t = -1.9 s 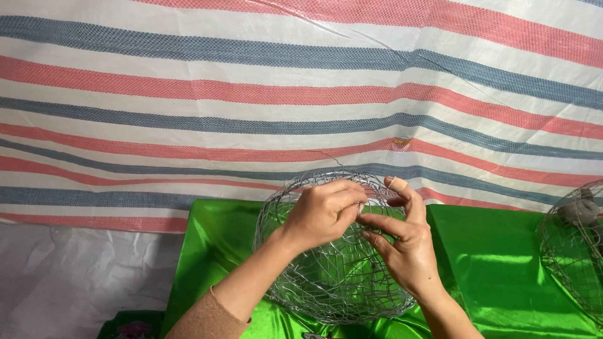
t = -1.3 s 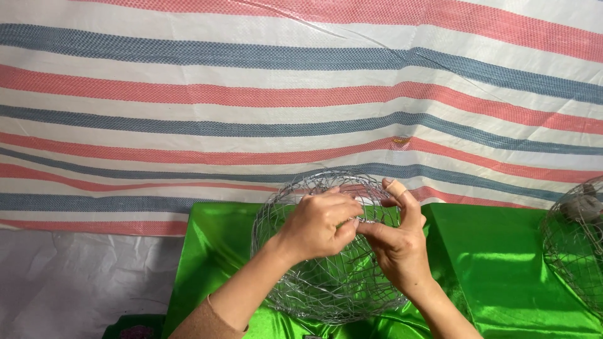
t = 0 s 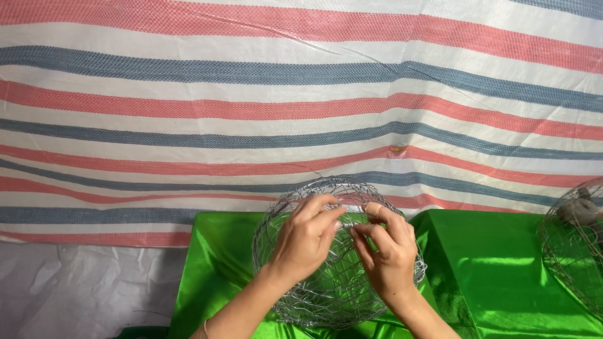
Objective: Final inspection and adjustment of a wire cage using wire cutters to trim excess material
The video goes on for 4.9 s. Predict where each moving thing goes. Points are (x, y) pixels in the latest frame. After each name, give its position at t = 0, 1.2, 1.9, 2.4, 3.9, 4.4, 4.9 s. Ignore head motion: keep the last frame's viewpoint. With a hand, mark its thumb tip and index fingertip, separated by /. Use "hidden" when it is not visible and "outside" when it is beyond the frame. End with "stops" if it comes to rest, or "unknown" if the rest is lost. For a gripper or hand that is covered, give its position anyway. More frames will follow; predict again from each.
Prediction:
round wire cage with hook: (337, 252) (333, 267) (335, 269) (339, 280) (320, 273) (315, 267) (311, 273)
left hand: (336, 219)/(344, 209) (341, 235)/(353, 228) (350, 244)/(356, 234) (368, 293)/(369, 286) outside outside outside
right hand: (352, 234)/(358, 228) (366, 245)/(361, 235) (378, 251)/(364, 243) (376, 296)/(378, 270) (344, 277)/(360, 271) (309, 330)/(322, 326) outside

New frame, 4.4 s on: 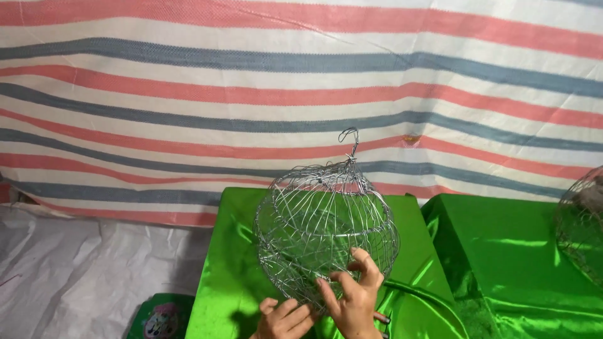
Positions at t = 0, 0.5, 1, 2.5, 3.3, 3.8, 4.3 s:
round wire cage with hook: (326, 232) (322, 243) (324, 250) (320, 244) (322, 244) (322, 244) (326, 238)
red-handled wire cutters: (379, 319) (379, 319) (379, 319) hidden hidden outside outside
left hand: (310, 312)/(318, 315) (301, 330)/(280, 316) (312, 338)/(310, 329) (308, 329)/(306, 323) (313, 328)/(306, 316) (312, 327)/(302, 314) (320, 323)/(314, 307)
right hand: (318, 280)/(330, 278) (318, 291)/(329, 295) (337, 332)/(339, 325) unknown

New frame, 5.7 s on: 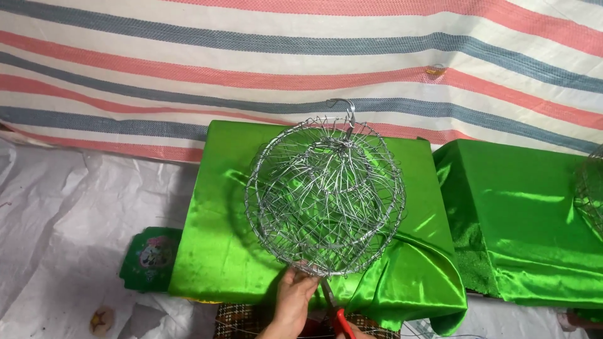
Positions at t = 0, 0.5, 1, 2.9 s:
left hand: (314, 282)/(306, 268) (314, 280)/(313, 265) (313, 278)/(309, 263) (331, 266)/(342, 257)

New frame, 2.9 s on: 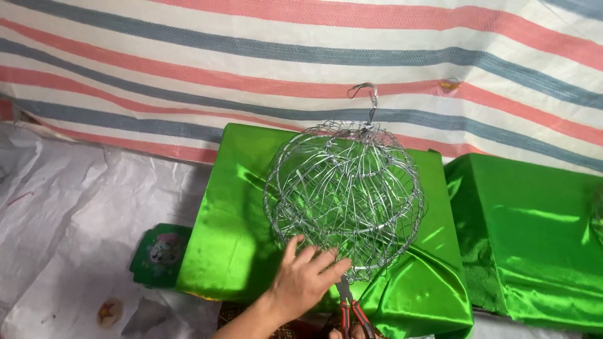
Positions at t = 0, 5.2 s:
red-handled wire cutters: (349, 306) (371, 309)
left hand: (337, 268)/(348, 260) (359, 245)/(362, 225)
right hand: (360, 334)/(355, 324) (373, 310)/(381, 286)

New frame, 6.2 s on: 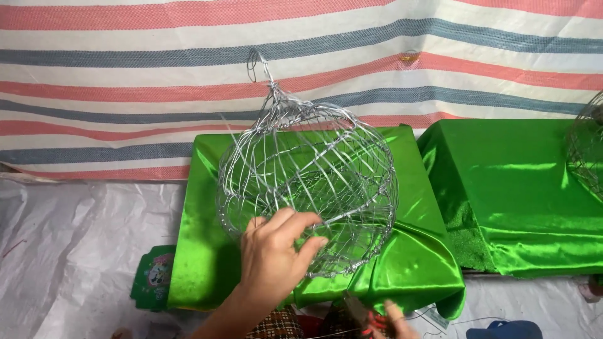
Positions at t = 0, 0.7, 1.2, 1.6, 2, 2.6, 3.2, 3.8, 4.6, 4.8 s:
round wire cage with hook: (307, 187) (308, 170) (293, 177) (305, 186) (300, 183) (305, 185) (306, 180) (307, 177) (290, 177) (289, 177)
red-handled wire cutters: (367, 318) (398, 290) (394, 250) (379, 231) stops
left hand: (321, 239)/(319, 221) (342, 215)/(335, 196) (323, 230)/(308, 233) (314, 273)/(314, 264) (316, 302)/(302, 265) (315, 278)/(316, 270) (317, 260)/(319, 265) (321, 259)/(319, 273) (317, 255)/(314, 263) (311, 256)/(309, 260)
right hand: (371, 329)/(377, 303) (408, 303)/(438, 284) (381, 279)/(395, 255) (366, 249)/(382, 237) (342, 269)/(345, 259) (320, 268)/(332, 251) (326, 273)/(332, 262) (290, 248)/(289, 244) (280, 264)/(280, 256) (287, 269)/(293, 259)

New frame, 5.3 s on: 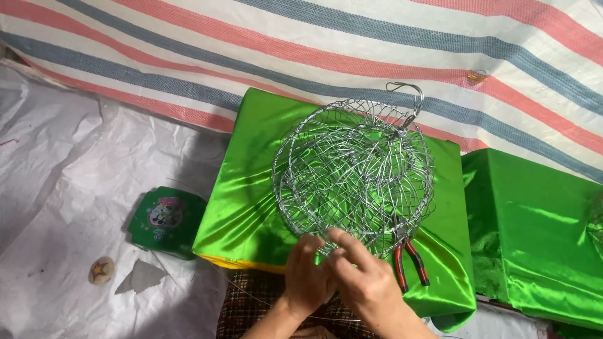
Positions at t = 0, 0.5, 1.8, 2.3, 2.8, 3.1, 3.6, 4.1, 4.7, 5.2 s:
round wire cage with hook: (353, 179) (351, 180) (355, 187) (362, 170) (354, 133) (365, 150) (358, 167) (358, 165) (357, 165) (352, 166)
red-handled wire cutters: (405, 251) (405, 251) (388, 258) (390, 276) (350, 265) (306, 267) (339, 299) (370, 291) (373, 271) (352, 298)
left hand: (340, 252)/(330, 246) (336, 256)/(334, 255) (345, 256)/(340, 257) (356, 209)/(354, 211) (380, 158)/(374, 159) (388, 178)/(380, 180) (374, 222)/(367, 224) (368, 242)/(359, 249) (364, 244)/(360, 251) (362, 246)/(356, 252)
right hand: (336, 255)/(334, 258) (423, 254)/(430, 250) (377, 281)/(389, 277) (392, 307)/(396, 307) (371, 284)/(360, 264) (315, 288)/(314, 281) (346, 314)/(345, 306) (387, 313)/(387, 309) (378, 287)/(385, 262) (362, 324)/(360, 320)

